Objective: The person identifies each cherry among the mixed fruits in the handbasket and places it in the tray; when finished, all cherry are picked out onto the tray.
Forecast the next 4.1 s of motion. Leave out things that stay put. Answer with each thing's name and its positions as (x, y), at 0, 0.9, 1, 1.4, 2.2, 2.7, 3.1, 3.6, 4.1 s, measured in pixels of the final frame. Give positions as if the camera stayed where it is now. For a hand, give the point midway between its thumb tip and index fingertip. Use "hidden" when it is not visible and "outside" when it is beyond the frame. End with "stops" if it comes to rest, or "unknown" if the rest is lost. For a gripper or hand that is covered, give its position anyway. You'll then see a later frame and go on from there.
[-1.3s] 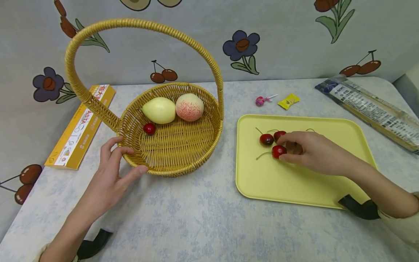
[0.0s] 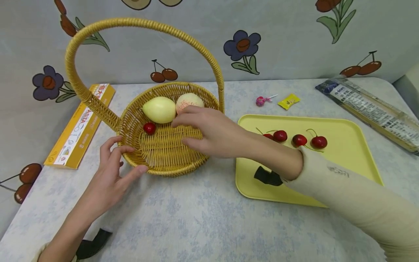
red cherry: (149, 129) hidden hidden hidden (158, 141) (177, 139) (215, 141) (283, 136) (304, 152)
right hand: (179, 135) (147, 144) (147, 144) (153, 147) (155, 144) (174, 142) (213, 146) (283, 140) (305, 155)

